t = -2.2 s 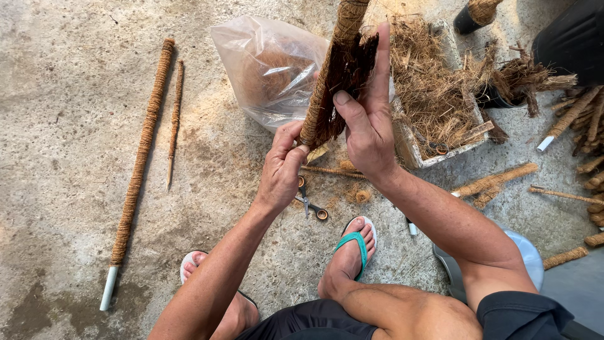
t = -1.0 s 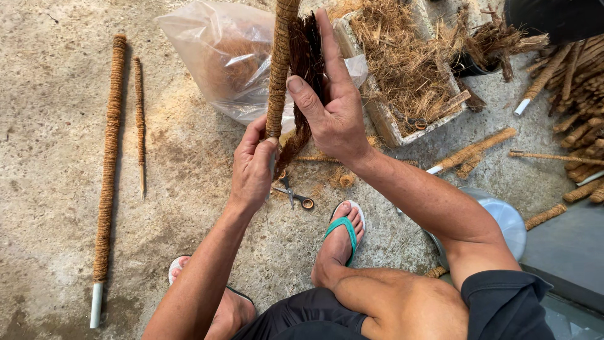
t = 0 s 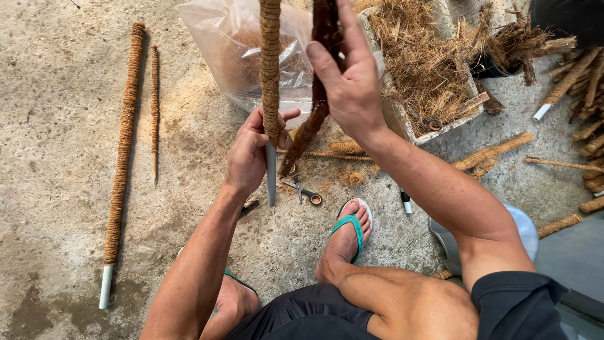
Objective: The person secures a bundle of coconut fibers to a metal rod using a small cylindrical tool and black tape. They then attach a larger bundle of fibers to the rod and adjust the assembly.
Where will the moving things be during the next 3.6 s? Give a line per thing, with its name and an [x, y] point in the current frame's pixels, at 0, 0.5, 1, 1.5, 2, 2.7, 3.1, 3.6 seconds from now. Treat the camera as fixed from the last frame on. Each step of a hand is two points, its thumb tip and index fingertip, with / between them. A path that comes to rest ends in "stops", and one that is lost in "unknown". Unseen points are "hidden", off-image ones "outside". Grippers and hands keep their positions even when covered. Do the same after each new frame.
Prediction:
coir-wrapped pole with grey end: [270, 80] [249, 88] [130, 76] [139, 73] [146, 71] [190, 77] [226, 84] [105, 96]
dark brown husk fiber strip: [323, 80] [277, 98] [180, 82] [183, 77] [189, 74] [220, 89] [242, 99] [136, 89]
clump of loose coconut fibers: hidden hidden hidden hidden [441, 60] [479, 51] [482, 37] [487, 52]
left hand: [263, 140]/[280, 122] [254, 133]/[265, 109] [146, 101]/[154, 84] [155, 107]/[163, 86] [161, 105]/[166, 81] [203, 120]/[208, 104] [225, 134]/[234, 120] [108, 106]/[112, 96]
right hand: [311, 51]/outside [295, 86]/[297, 45] [312, 180]/[318, 175] [363, 85]/[363, 87] [417, 98]/[414, 68] [484, 39]/[492, 35] [521, 13]/[531, 5] [501, 70]/[516, 58]

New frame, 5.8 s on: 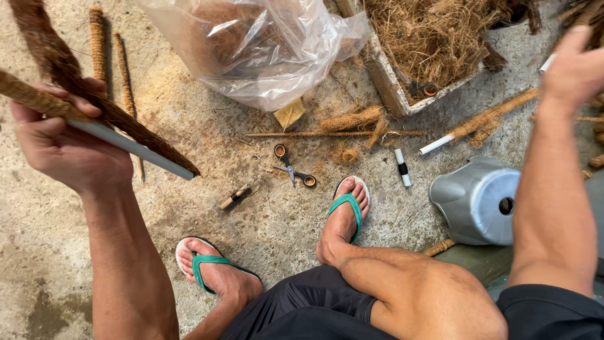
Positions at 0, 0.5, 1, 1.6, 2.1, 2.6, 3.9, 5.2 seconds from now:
coir-wrapped pole with grey end: [57, 108] [131, 76] [158, 81] [214, 83] [240, 88] [235, 91] [169, 87] [228, 38]
dark brown husk fiber strip: [80, 90] [171, 84] [197, 86] [251, 92] [276, 86] [280, 82] [255, 49] [255, 49]
bundle of coarse husk strips: [521, 1] [521, 1] [521, 1] [521, 1] [521, 1] [521, 1] [521, 1] outside
left hand: [49, 118]/[56, 101] [152, 128]/[154, 93] [173, 134]/[183, 109] [217, 146]/[233, 123] [235, 150]/[251, 129] [237, 149]/[252, 125] [174, 121]/[185, 99] [233, 105]/[242, 86]
right hand: [561, 15]/outside [431, 49]/[488, 9] [439, 47]/[476, 1] [337, 53]/[337, 46] [272, 106]/[269, 93] [275, 98]/[275, 80] [309, 47]/[317, 26] outside

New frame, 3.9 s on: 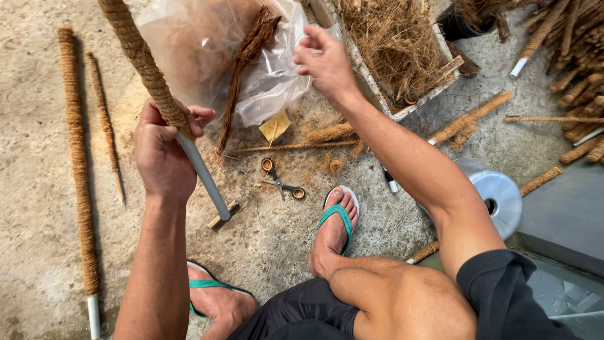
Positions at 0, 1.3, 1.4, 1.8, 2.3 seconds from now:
coir-wrapped pole with grey end: [162, 94] [219, 43] [218, 43] [210, 48] [114, 60]
bundle of coarse husk strips: [486, 11] outside outside outside outside
left hand: [169, 129]/[179, 106] [227, 110]/[235, 91] [226, 110]/[235, 90] [219, 109]/[225, 88] [136, 110]/[139, 88]
right hand: [298, 49]/[305, 28] outside outside outside outside

